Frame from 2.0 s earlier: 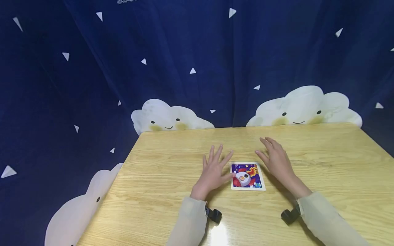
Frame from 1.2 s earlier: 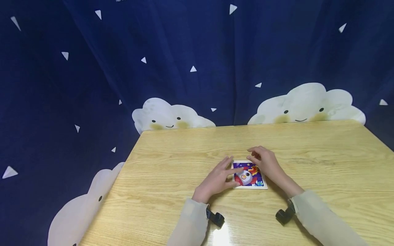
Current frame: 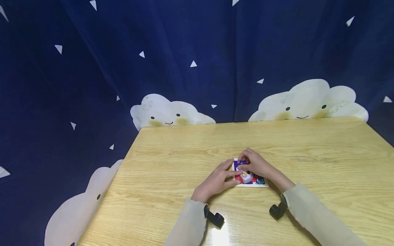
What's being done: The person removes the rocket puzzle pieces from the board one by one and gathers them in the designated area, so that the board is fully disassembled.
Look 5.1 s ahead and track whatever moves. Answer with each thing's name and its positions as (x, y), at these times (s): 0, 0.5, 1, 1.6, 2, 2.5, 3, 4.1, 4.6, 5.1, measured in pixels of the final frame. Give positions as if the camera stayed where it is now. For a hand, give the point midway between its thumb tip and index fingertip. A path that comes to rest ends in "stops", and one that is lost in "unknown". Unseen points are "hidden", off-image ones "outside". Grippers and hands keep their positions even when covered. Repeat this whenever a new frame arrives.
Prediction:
purple corner puzzle piece: (238, 163) (239, 163) (238, 163) (238, 163) (238, 163) (238, 163) (238, 162) (240, 162) (246, 162) (252, 161)
right hand: (240, 163) (240, 164) (239, 163) (240, 163) (241, 162) (241, 161) (242, 159) (244, 159) (250, 158) (256, 158)

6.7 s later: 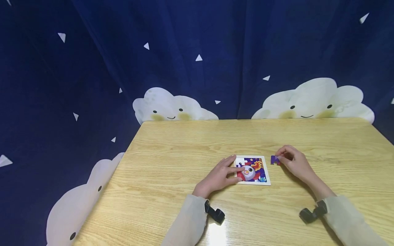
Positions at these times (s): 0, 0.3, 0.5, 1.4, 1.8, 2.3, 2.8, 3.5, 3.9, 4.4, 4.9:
right hand: (279, 157) (283, 157) (285, 156) (285, 157) (285, 157) (284, 157) (284, 156) (277, 157) (266, 158) (256, 160) (253, 161)

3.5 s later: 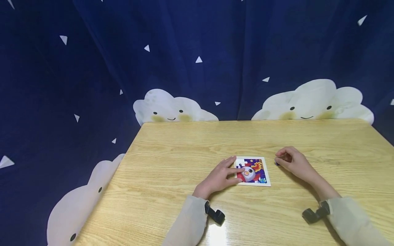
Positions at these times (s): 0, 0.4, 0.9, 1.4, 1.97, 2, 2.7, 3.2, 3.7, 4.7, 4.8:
right hand: (277, 158) (266, 159) (256, 161) (252, 162) (250, 162) (250, 162) (251, 162) (251, 162) (253, 161) (257, 159) (258, 159)

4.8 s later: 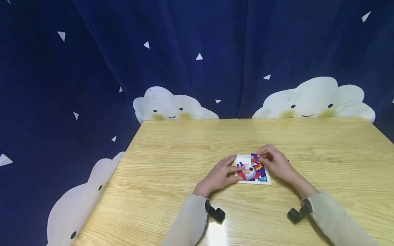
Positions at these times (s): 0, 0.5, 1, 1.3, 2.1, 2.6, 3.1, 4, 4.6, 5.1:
purple and red puzzle piece: (255, 158) (262, 157) (273, 157) (279, 158) (294, 159) stops
right hand: (259, 157) (267, 156) (279, 156) (285, 157) (300, 158) (303, 157) (304, 158) (300, 158) stops

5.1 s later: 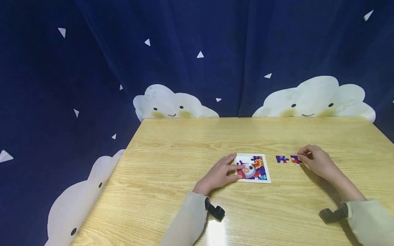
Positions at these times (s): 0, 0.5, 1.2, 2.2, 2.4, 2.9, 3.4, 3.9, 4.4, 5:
right hand: (299, 156) (286, 158) (262, 161) (258, 160) (258, 160) (258, 160) stops

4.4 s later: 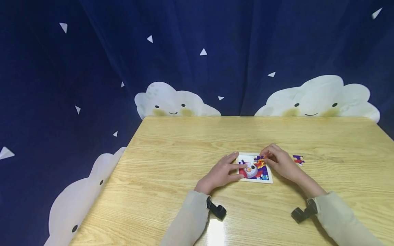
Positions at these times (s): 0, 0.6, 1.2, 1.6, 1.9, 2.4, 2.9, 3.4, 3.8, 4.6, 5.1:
purple and orange flame puzzle piece: (260, 159) (260, 159) (260, 159) (260, 159) (260, 159) (260, 159) (259, 157) (266, 156) (273, 157) (292, 157) (303, 157)
right hand: (263, 158) (263, 159) (264, 159) (264, 160) (264, 158) (265, 157) (264, 156) (269, 155) (278, 155) (296, 154) (308, 154)

